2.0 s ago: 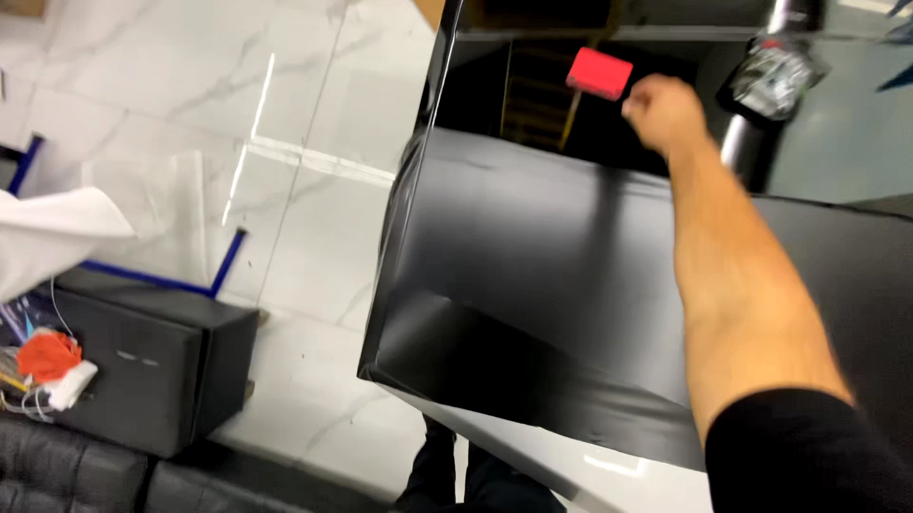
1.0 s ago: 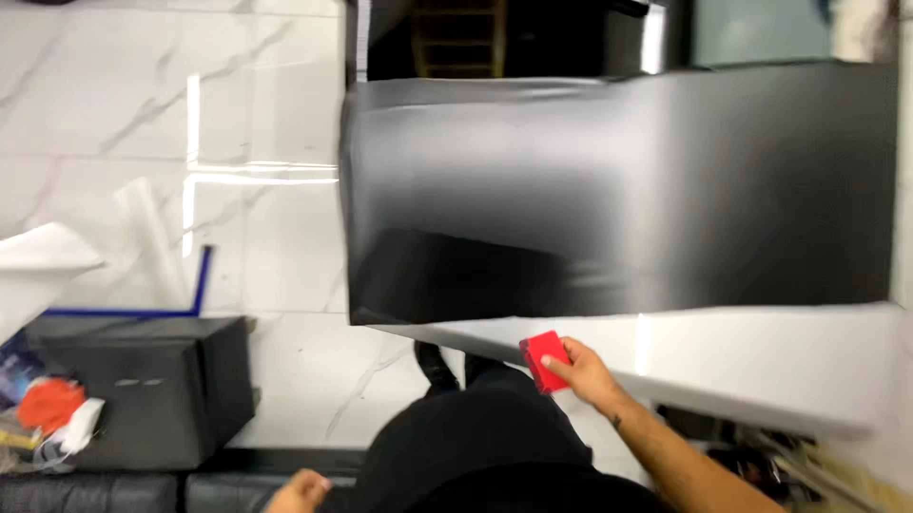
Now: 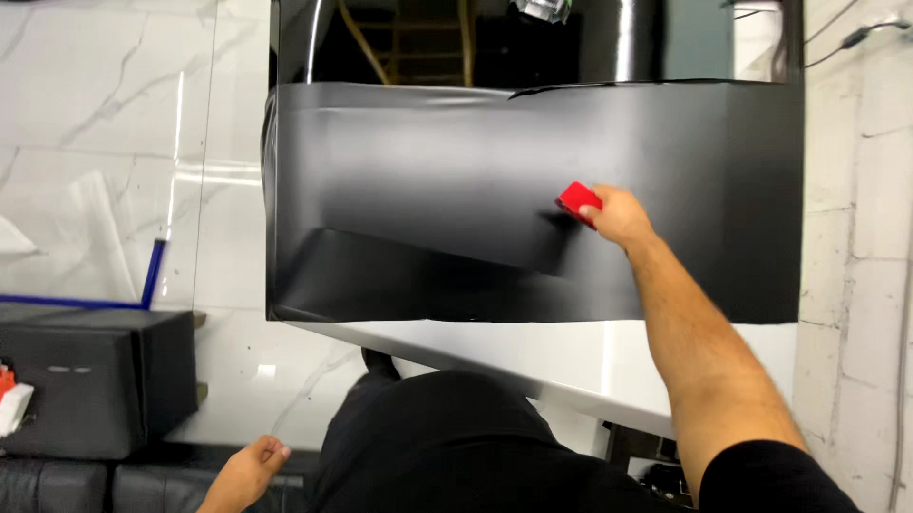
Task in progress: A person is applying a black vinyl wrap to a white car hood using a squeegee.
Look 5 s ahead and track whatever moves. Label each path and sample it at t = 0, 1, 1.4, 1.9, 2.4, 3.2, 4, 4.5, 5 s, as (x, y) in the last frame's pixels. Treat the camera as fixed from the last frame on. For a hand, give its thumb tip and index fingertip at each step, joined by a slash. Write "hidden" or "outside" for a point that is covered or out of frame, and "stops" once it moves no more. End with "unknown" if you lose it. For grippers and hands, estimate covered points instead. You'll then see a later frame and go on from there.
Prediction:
red squeegee: (579, 202) (488, 172) (445, 170) (381, 170) (339, 170) (285, 174) (406, 169) (448, 162) (498, 177)
left hand: (289, 447)/(283, 458) (278, 447)/(275, 460) (267, 458)/(268, 471) (252, 472)/(256, 483) (244, 469)/(248, 481) (244, 480)/(248, 491) (244, 442)/(246, 453) (309, 463)/(308, 474) (388, 492)/(384, 502)
right hand: (585, 210)/(591, 209) (497, 179)/(511, 177) (455, 179)/(469, 173) (391, 179)/(404, 171) (353, 180)/(362, 172) (306, 182)/(307, 180) (416, 187)/(423, 172) (464, 164)/(471, 156) (517, 177)/(519, 174)

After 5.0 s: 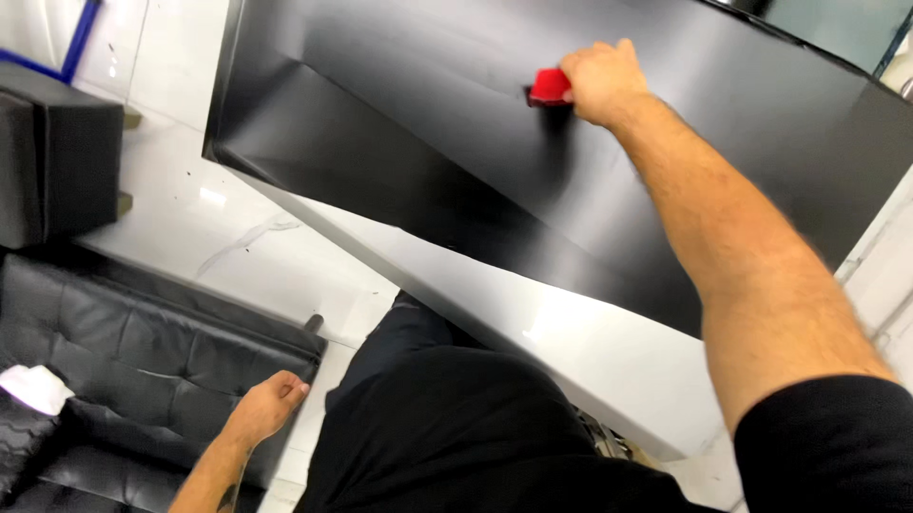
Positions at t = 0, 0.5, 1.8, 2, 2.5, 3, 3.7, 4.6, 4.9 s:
red squeegee: (551, 87) (636, 143) (766, 219) (788, 233) (826, 226) (772, 207) (718, 190) (566, 111) (561, 87)
left hand: (304, 387)/(298, 393) (322, 356)/(315, 361) (423, 396)/(409, 400) (429, 395)/(414, 400) (436, 384)/(422, 391) (420, 388)/(407, 396) (385, 388)/(376, 394) (315, 377)/(312, 381) (307, 379)/(304, 384)
right hand: (571, 95)/(576, 94) (651, 147)/(659, 147) (777, 226)/(789, 223) (800, 238)/(808, 239) (821, 239)/(835, 230) (773, 223)/(790, 219) (715, 204)/(735, 203) (561, 129)/(583, 123) (557, 103)/(575, 97)

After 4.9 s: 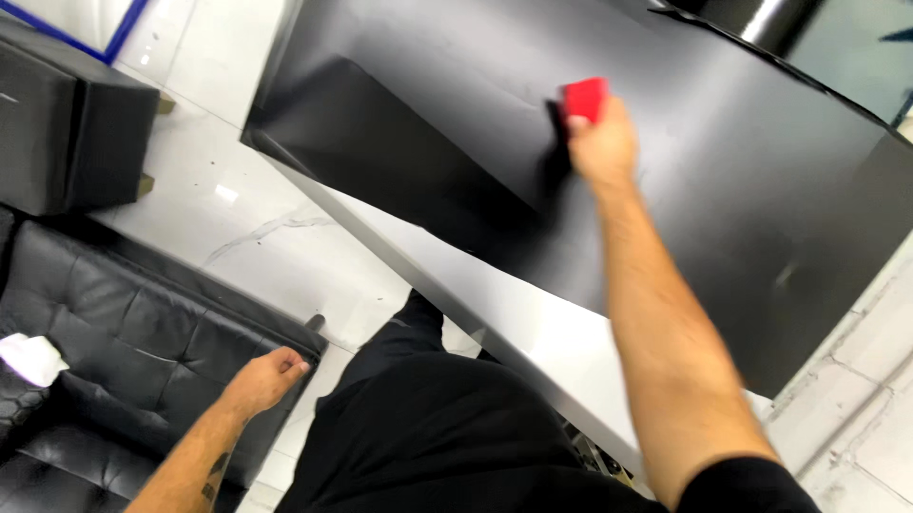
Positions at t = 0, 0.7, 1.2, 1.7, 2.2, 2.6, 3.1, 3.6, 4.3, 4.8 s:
red squeegee: (583, 103) (577, 127) (515, 92) (440, 45) (525, 88) (447, 46) (395, 19) outside (394, 7) (330, 9)
left hand: (304, 368)/(300, 372) (313, 379)/(305, 385) (253, 318)/(252, 324) (188, 315)/(189, 323) (176, 307)/(178, 315) (176, 299)/(180, 309) (176, 310)/(181, 319) (172, 320)/(178, 330) (175, 308)/(180, 318) (169, 318)/(176, 327)
right hand: (578, 118)/(596, 114) (570, 132)/(589, 134) (504, 99)/(526, 100) (432, 60)/(456, 60) (513, 93)/(535, 95) (440, 54)/(462, 54) (388, 27)/(412, 26) (345, 7)/(368, 2) (386, 11)/(407, 5) (325, 11)/outside

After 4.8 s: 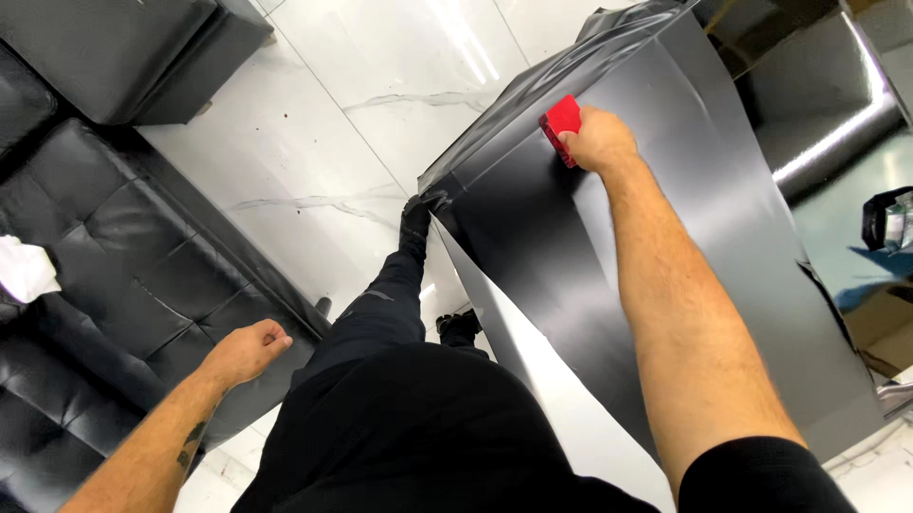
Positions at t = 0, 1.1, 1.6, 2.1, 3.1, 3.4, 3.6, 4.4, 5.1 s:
red squeegee: (562, 127) (592, 177) (590, 151) (613, 218) (715, 320) (678, 298) (672, 328) (719, 337) (714, 414)
left hand: (287, 340)/(282, 344) (296, 343)/(287, 354) (306, 344)/(297, 351) (326, 369)/(314, 376) (389, 437)/(375, 434) (377, 439)/(361, 435) (387, 425)/(371, 421) (423, 477)/(408, 475) (452, 483)/(436, 480)
right hand: (562, 131)/(578, 123) (606, 182)/(617, 181) (597, 168)/(613, 161) (619, 233)/(635, 229) (704, 334)/(722, 329) (685, 314)/(691, 314) (681, 338)/(689, 339) (714, 351)/(728, 347) (721, 423)/(731, 422)

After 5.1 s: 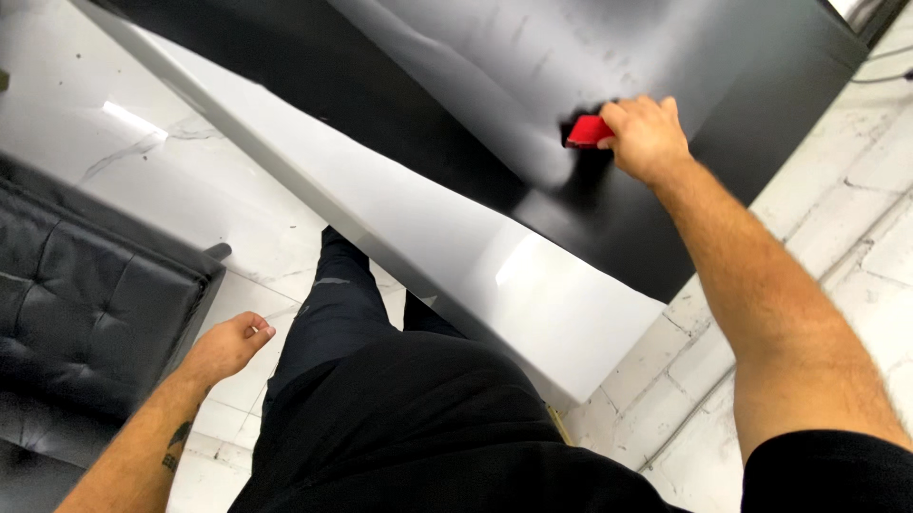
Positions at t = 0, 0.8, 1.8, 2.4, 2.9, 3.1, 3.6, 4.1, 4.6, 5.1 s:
red squeegee: (589, 131) (542, 52) (664, 135) (635, 168) (671, 166) (756, 160) (607, 253) (601, 206) stops
left hand: (270, 327)/(264, 335) (273, 337)/(263, 344) (280, 326)/(269, 332) (282, 327)/(271, 333) (276, 325)/(265, 332) (276, 319)/(265, 326) (277, 293)/(263, 301) (251, 278)/(237, 287) (240, 269)/(228, 278) (238, 268)/(225, 277)
right hand: (603, 139)/(614, 131) (562, 67)/(573, 59) (668, 149)/(681, 139) (674, 157)/(645, 162) (702, 165)/(690, 162) (743, 170)/(759, 165) (629, 232)/(633, 223) (610, 179)/(657, 183) stops

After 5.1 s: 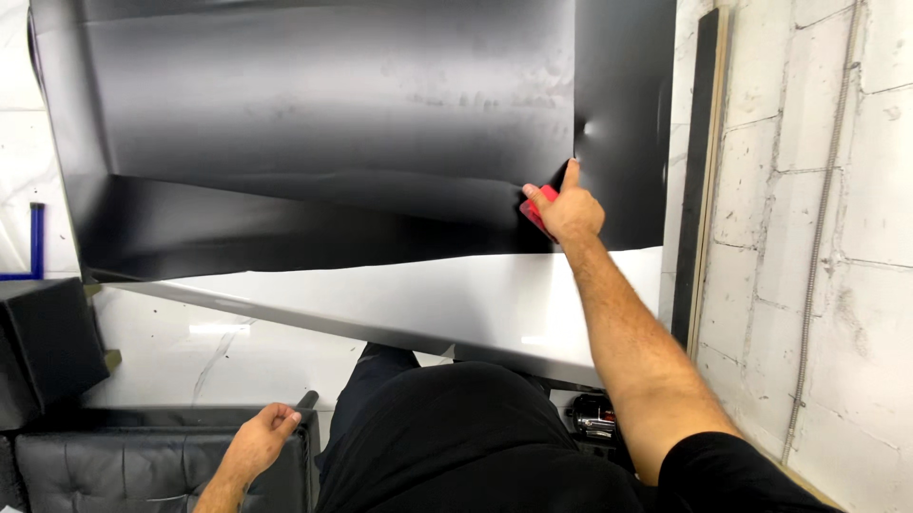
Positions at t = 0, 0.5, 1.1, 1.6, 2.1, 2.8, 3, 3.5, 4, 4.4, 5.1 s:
red squeegee: (541, 208) (536, 218) (552, 213) (581, 135) (557, 142) (543, 163) (514, 166) (417, 156) (314, 152) (454, 147) (302, 168)
left hand: (296, 413)/(293, 425) (295, 416)/(292, 427) (289, 418)/(285, 431) (291, 423)/(288, 435) (291, 428)/(289, 441) (305, 437)/(301, 448) (307, 436)/(304, 446) (236, 444)/(238, 448) (166, 481)/(174, 488) (161, 465)/(167, 474) (159, 453)/(167, 458)
right hand: (526, 185)/(573, 163) (518, 199)/(562, 167) (534, 192)/(580, 167) (575, 135)/(587, 123) (560, 147)/(577, 142) (547, 174)/(565, 164) (516, 178)/(534, 166) (419, 169)/(438, 158) (324, 154)/(336, 142) (452, 153)/(461, 145) (304, 176)/(319, 165)

